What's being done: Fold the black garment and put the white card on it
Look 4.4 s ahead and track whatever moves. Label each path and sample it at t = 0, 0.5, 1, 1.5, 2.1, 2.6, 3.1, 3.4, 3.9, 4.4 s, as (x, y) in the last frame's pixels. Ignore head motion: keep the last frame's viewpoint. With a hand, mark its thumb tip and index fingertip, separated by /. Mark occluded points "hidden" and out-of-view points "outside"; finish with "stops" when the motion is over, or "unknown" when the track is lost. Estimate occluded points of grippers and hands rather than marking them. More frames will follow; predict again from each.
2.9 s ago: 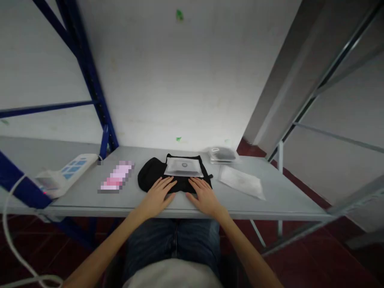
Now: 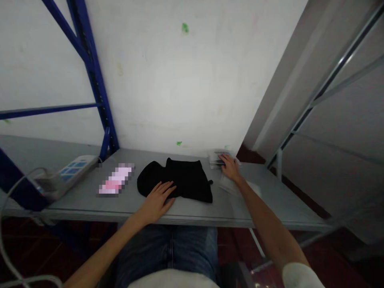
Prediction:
left hand: (173, 198)/(177, 187) (170, 169)/(169, 169) (169, 161)/(169, 159) (169, 164)/(171, 162) (152, 167)/(151, 163) (152, 165)/(152, 160) (143, 177)/(151, 177) (134, 183)/(146, 180) (139, 188)/(138, 189) (144, 171)/(141, 171)
right hand: (224, 165)/(219, 155) (198, 160)/(194, 156) (200, 164)/(197, 163) (202, 169)/(198, 166) (202, 184)/(201, 181) (204, 183)/(202, 181) (206, 184)/(202, 181) (206, 197)/(203, 194) (211, 196)/(208, 195) (208, 175)/(207, 178)

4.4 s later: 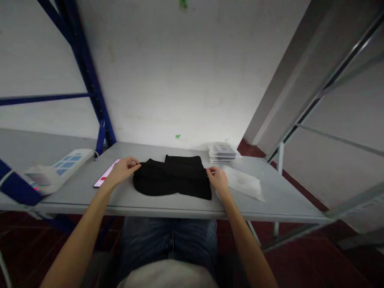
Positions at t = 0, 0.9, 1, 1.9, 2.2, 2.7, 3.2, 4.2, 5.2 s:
black garment: (173, 171) (173, 172) (173, 172) (188, 170) (184, 168) (183, 169) (189, 165) (188, 172) (182, 170)
left hand: (141, 165)/(138, 165) (143, 164)/(139, 161) (144, 162)/(138, 158) (191, 163)/(183, 160) (172, 155)/(169, 155) (170, 169)/(165, 173) (190, 161)/(185, 159) (181, 178)/(183, 172) (176, 181)/(176, 171)
right hand: (207, 169)/(206, 172) (157, 186)/(162, 171) (156, 188)/(162, 172) (197, 170)/(195, 166) (193, 172)/(191, 164) (180, 186)/(182, 174) (184, 187)/(187, 174) (195, 170)/(195, 171) (248, 194)/(249, 181)

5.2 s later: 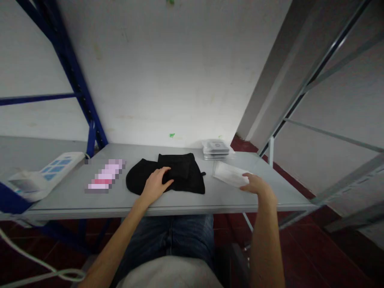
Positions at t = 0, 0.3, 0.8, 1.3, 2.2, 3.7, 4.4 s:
frosted white plastic bag: (232, 174) (231, 174) (233, 160) (167, 159) (175, 164) (176, 161) (174, 164)
left hand: (171, 180)/(170, 170) (171, 180)/(171, 170) (173, 180)/(170, 168) (167, 170)/(145, 153) (168, 172)/(168, 171) (161, 175)/(167, 171) (161, 174)/(166, 164)
right hand: (241, 188)/(242, 176) (246, 191)/(242, 181) (248, 163)/(248, 162) (189, 168)/(181, 164) (191, 166)/(187, 165) (188, 169)/(183, 165) (187, 172)/(179, 164)

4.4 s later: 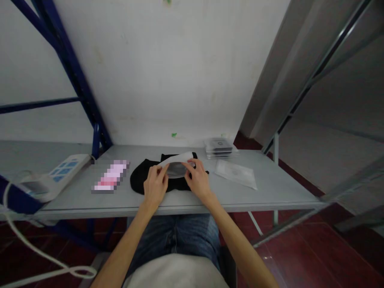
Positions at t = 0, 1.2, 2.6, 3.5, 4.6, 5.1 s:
black garment: (181, 171) (181, 171) (182, 168) (178, 166) (171, 165) (163, 166)
frosted white plastic bag: (176, 164) (166, 159) (159, 165) stops
left hand: (165, 174)/(169, 164) (161, 173)/(163, 161) (160, 173)/(162, 161) (167, 175)/(170, 162) (170, 177)/(177, 166) (168, 175)/(169, 162)
right hand: (190, 172)/(182, 163) (162, 165)/(164, 163) (183, 166)/(187, 163) (183, 160)/(183, 157) (174, 169)/(175, 161) (167, 168)/(169, 161)

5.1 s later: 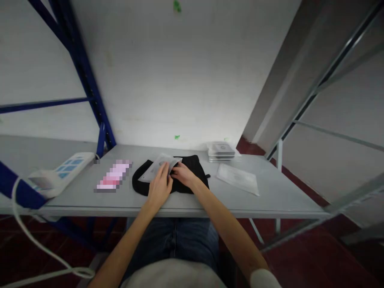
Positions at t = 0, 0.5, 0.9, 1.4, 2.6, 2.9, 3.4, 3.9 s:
black garment: (166, 167) (163, 168) (163, 167) (165, 166) (178, 168) stops
frosted white plastic bag: (160, 167) (160, 167) (160, 166) (163, 167) (178, 168) stops
left hand: (170, 176)/(171, 164) (170, 176)/(177, 167) (167, 175)/(171, 167) (168, 175)/(170, 171) (159, 173)/(156, 171) (158, 173)/(156, 171) (161, 174)/(158, 173) (166, 169)/(165, 175)
right hand: (169, 170)/(171, 162) (165, 165)/(166, 164) (172, 168)/(174, 169) (185, 168)/(183, 166) (167, 179)/(166, 180) (186, 178)/(184, 179) (200, 178)/(201, 178) (196, 173)/(197, 170)

